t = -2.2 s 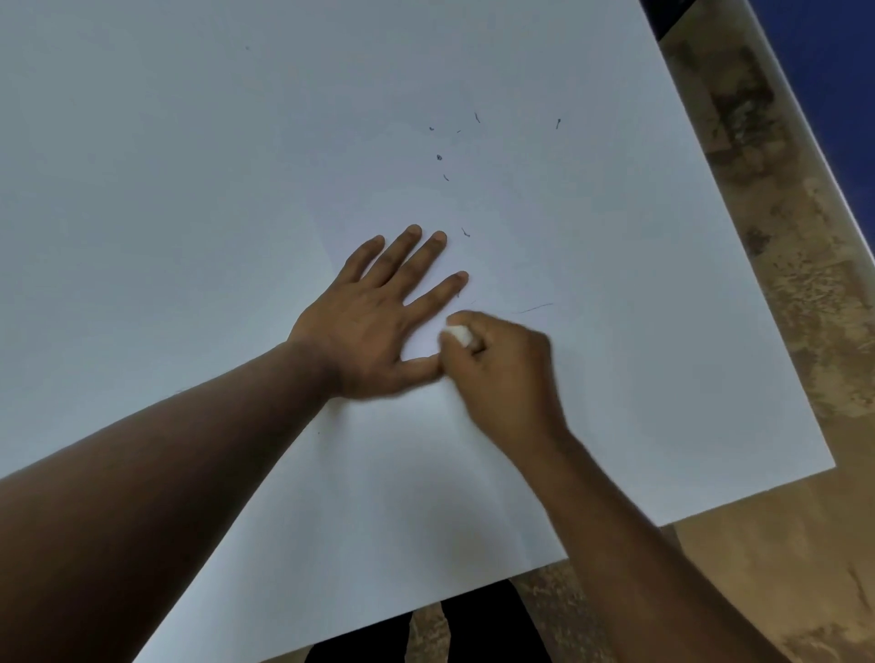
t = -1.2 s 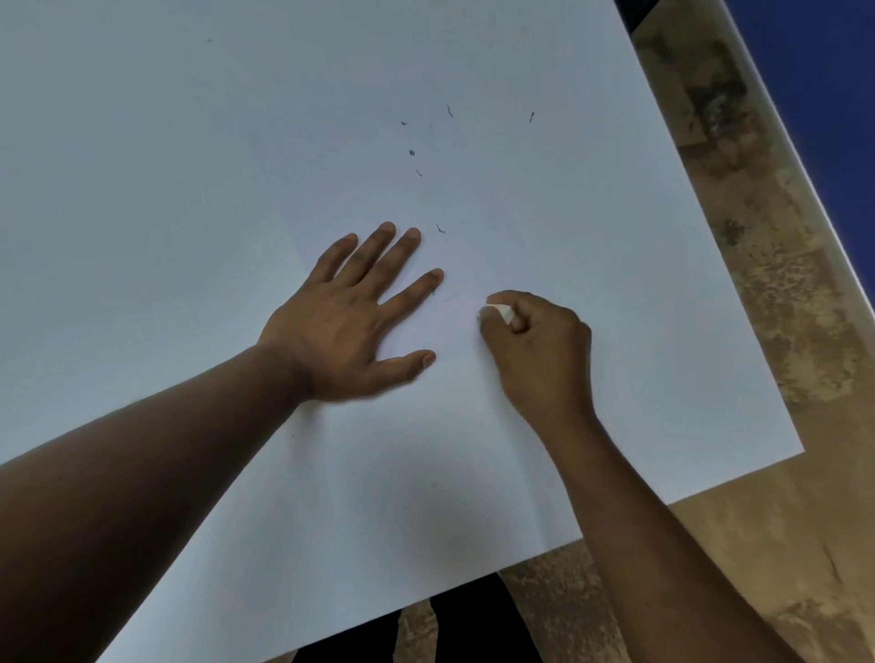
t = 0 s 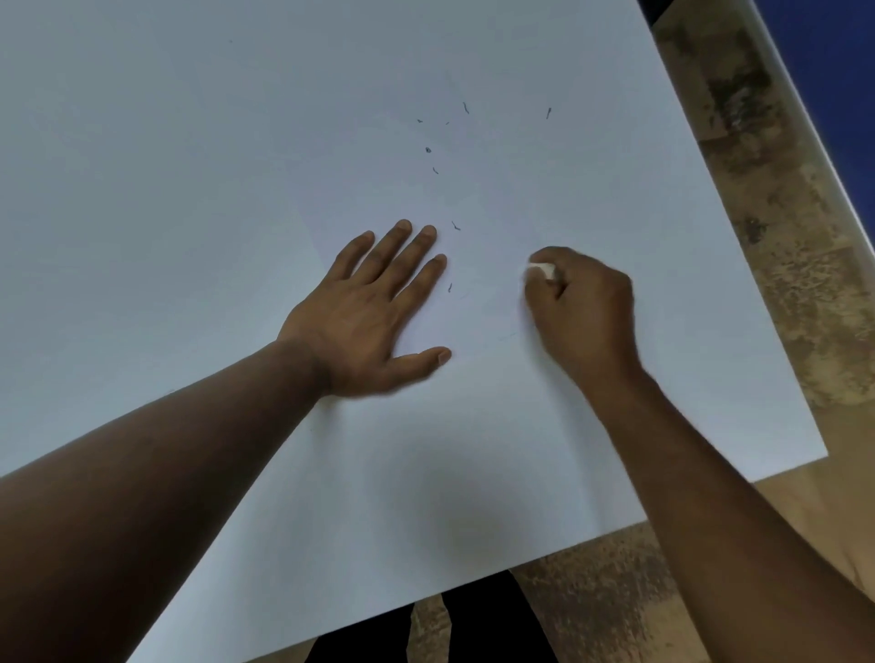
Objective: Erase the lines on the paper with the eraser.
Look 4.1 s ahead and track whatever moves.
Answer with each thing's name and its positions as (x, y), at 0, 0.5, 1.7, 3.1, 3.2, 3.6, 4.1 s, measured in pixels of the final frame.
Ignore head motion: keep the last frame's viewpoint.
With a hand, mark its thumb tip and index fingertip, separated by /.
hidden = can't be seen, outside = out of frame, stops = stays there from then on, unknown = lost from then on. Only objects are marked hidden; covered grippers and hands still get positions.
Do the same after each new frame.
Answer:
small white eraser: (541, 271) (536, 256) (488, 262) (528, 192) (528, 168) (487, 167) (482, 178)
right hand: (539, 270)/(529, 271) (536, 253)/(527, 250) (485, 255)/(478, 245) (527, 191)/(515, 192) (527, 166)/(516, 167) (487, 169)/(480, 167) (480, 175)/(473, 177)

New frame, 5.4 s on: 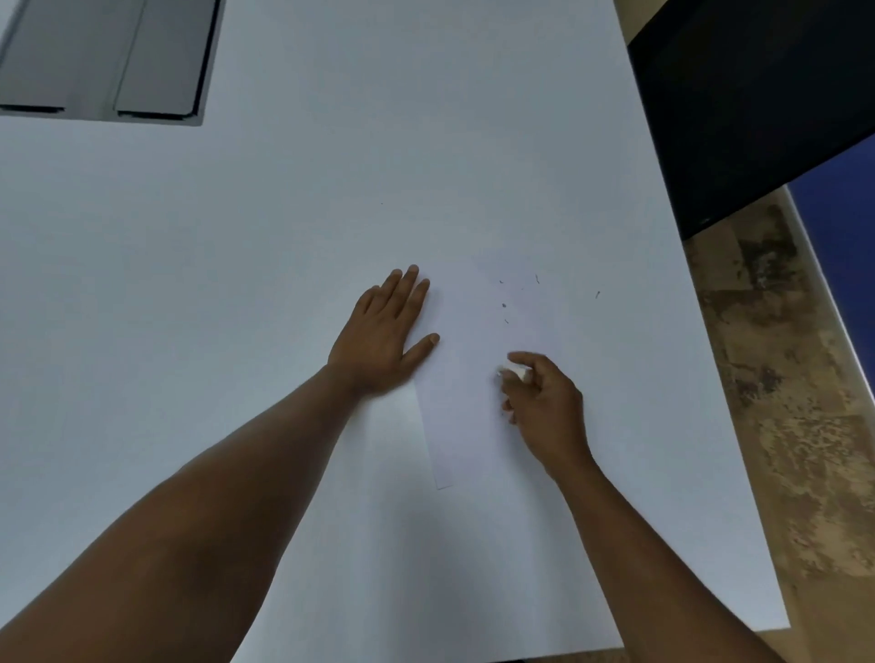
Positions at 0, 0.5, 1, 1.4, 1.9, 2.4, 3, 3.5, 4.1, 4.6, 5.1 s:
small white eraser: (511, 372) (443, 301) (456, 279) (531, 349) (530, 417) (529, 385) (546, 369) (544, 407) (533, 422) (580, 297) (541, 232)
left hand: (433, 332)/(420, 279) (437, 339)/(419, 285) (437, 338)/(418, 284) (436, 333)/(421, 283) (453, 346)/(454, 341) (512, 362)/(521, 374) (512, 343)/(515, 359) (474, 365)/(482, 357) (457, 451)/(431, 377) (456, 406)/(413, 332) (457, 431)/(409, 331)
right hand: (507, 374)/(506, 364) (444, 299)/(439, 292) (455, 277)/(450, 272) (515, 344)/(516, 341) (529, 408)/(519, 408) (523, 377)/(522, 372) (547, 367)/(546, 364) (548, 408)/(548, 401) (531, 423)/(532, 423) (577, 296)/(577, 296) (548, 234)/(548, 236)

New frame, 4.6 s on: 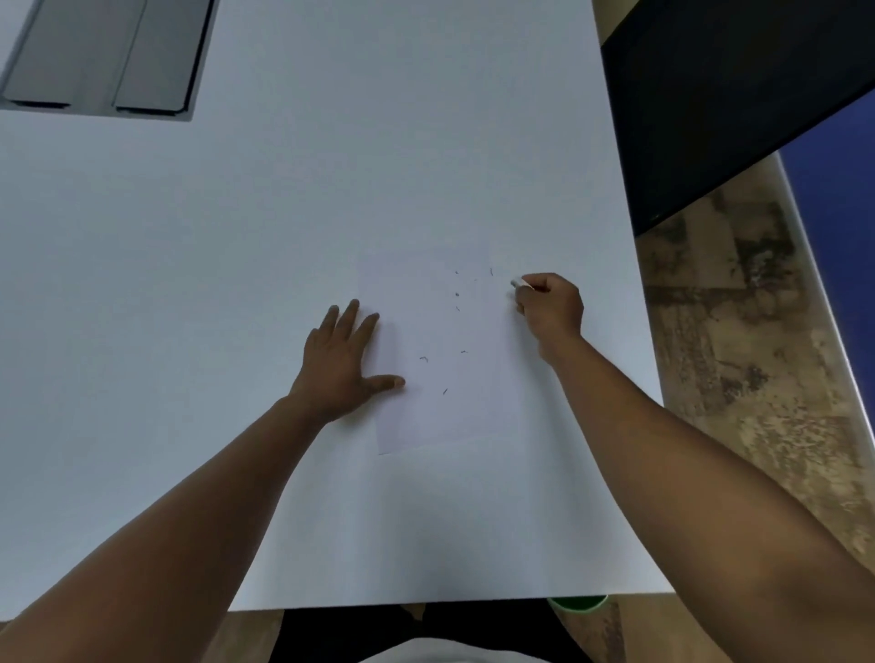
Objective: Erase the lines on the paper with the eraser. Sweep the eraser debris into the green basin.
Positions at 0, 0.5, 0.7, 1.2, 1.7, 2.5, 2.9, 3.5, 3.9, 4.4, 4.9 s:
small white eraser: (521, 284) (495, 225) stops
dark eraser debris: (461, 314) (461, 314) (461, 314) (461, 314) (461, 314) (477, 296) (479, 295) (477, 288) (487, 277) (522, 284) (540, 287)
left hand: (402, 379)/(369, 313) (404, 402)/(366, 312) (404, 402)/(365, 312) (405, 402)/(374, 316) (406, 415)/(375, 314) stops
right hand: (517, 284)/(518, 284) (500, 226)/(500, 228) (501, 226)/(490, 225) (446, 334)/(438, 327) (464, 334)/(456, 327) (483, 365)/(505, 324) (403, 426)/(415, 375) (458, 357)/(483, 315) (427, 315)/(449, 280) (466, 365)/(494, 329) (512, 354)/(535, 317)

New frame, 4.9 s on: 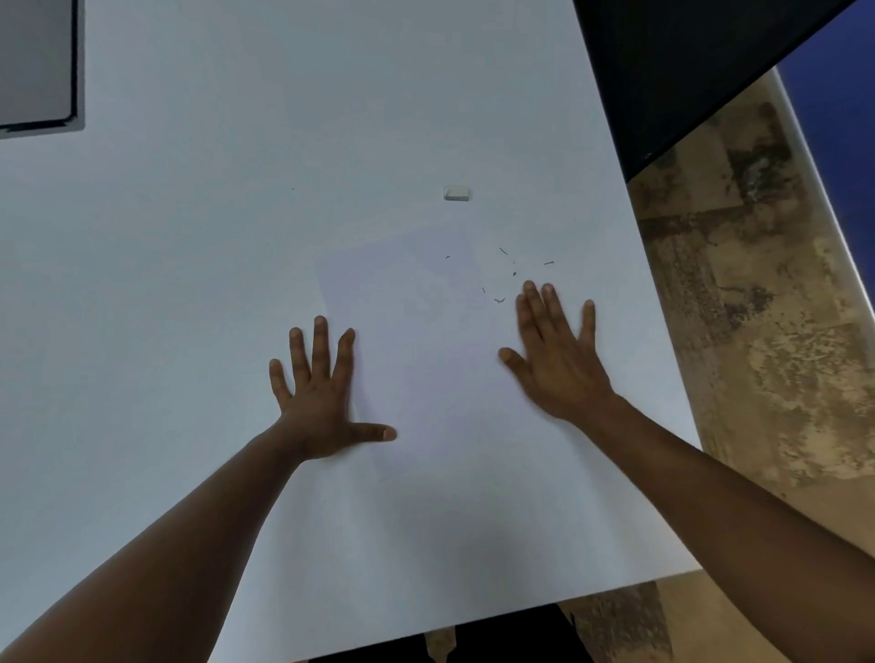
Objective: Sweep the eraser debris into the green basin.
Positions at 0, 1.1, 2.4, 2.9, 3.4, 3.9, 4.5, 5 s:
dark eraser debris: (510, 278) (510, 278) (587, 296) (592, 302) (596, 316) (599, 328) stops
left hand: (401, 434)/(346, 328) (400, 431)/(341, 328) (401, 434)/(344, 327) (403, 436)/(348, 330) (401, 438)/(347, 333) (396, 433)/(345, 328) (405, 389)/(368, 335) (644, 480)/(637, 414)
right hand: (506, 347)/(526, 298) (445, 371)/(467, 322) (526, 336)/(571, 309) (551, 362)/(592, 332) (524, 311)/(560, 282) (548, 357)/(565, 322) (627, 398)/(616, 415) (691, 480)/(678, 458)

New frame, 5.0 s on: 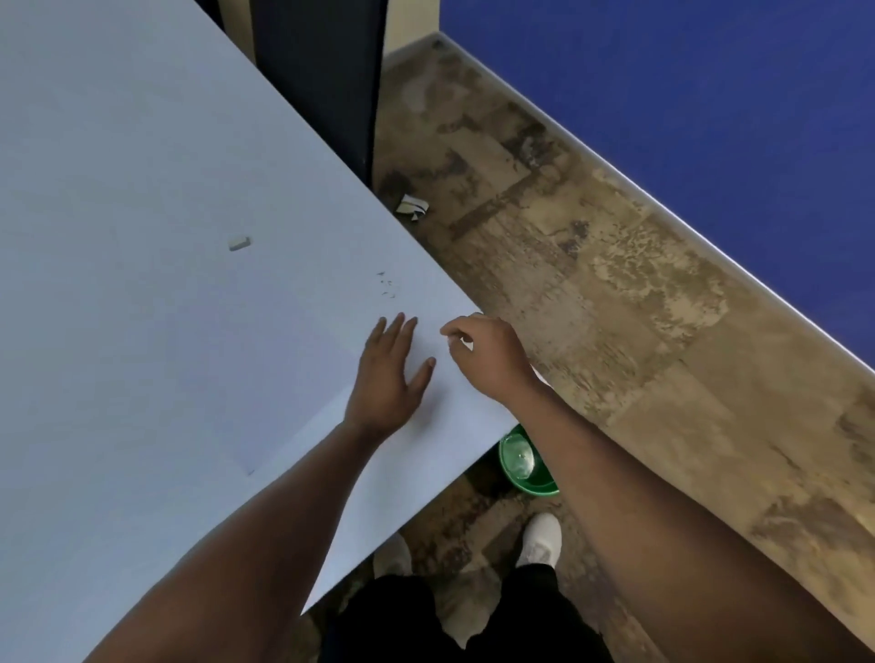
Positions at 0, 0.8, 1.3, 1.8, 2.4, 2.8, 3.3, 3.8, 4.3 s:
green plastic basin: (532, 459) (532, 459) (543, 453) (549, 448) (628, 388) (647, 297) (564, 226) (504, 228) (461, 255)
left hand: (431, 358)/(410, 318) (565, 424)/(549, 397) (509, 444)/(500, 435) (511, 447)/(508, 437) (572, 400)/(562, 388) (592, 318)/(571, 297) (506, 256)/(465, 224) (390, 279)/(356, 260) (410, 272)/(361, 270)
right hand: (455, 338)/(444, 330) (615, 395)/(608, 390) (574, 445)/(581, 444) (585, 456)/(583, 452) (665, 382)/(657, 373) (691, 279)/(684, 280) (622, 212)/(619, 205) (556, 230)/(562, 225) (507, 250)/(507, 248)

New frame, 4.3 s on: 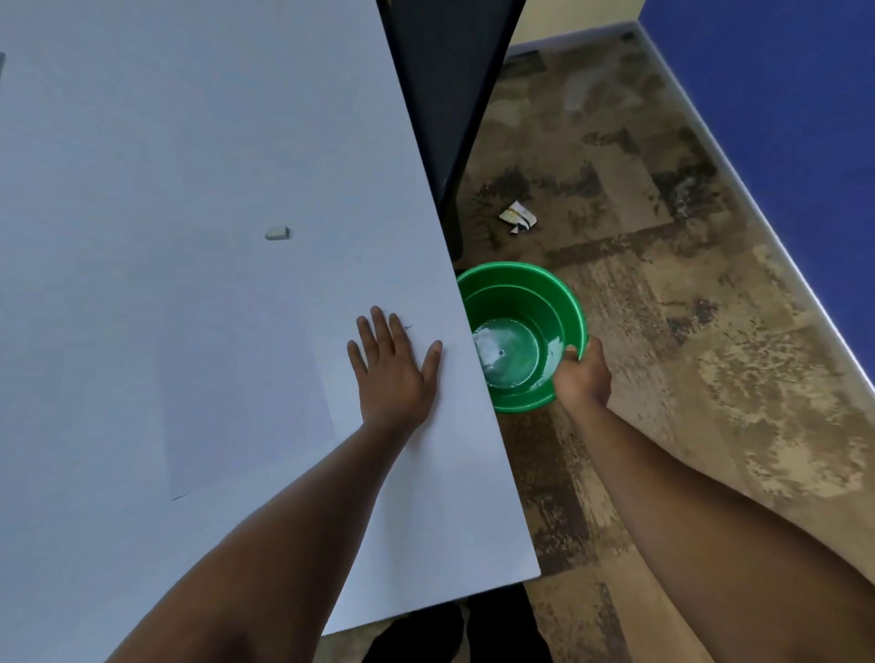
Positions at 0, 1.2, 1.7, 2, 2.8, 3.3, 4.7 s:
green plastic basin: (513, 338) (501, 337) (511, 337) (509, 338) (543, 373) (600, 465) (537, 545)
left hand: (433, 345)/(387, 314) (543, 344)/(520, 303) (482, 333)/(434, 303) (545, 377)/(547, 332) (555, 438)/(557, 394) (597, 522)/(618, 468) (501, 565)/(491, 529)
right hand: (573, 351)/(576, 346) (559, 351)/(559, 344) (570, 352)/(571, 344) (567, 354)/(564, 346) (604, 406)/(604, 398) (669, 511)/(667, 507) (575, 569)/(573, 560)

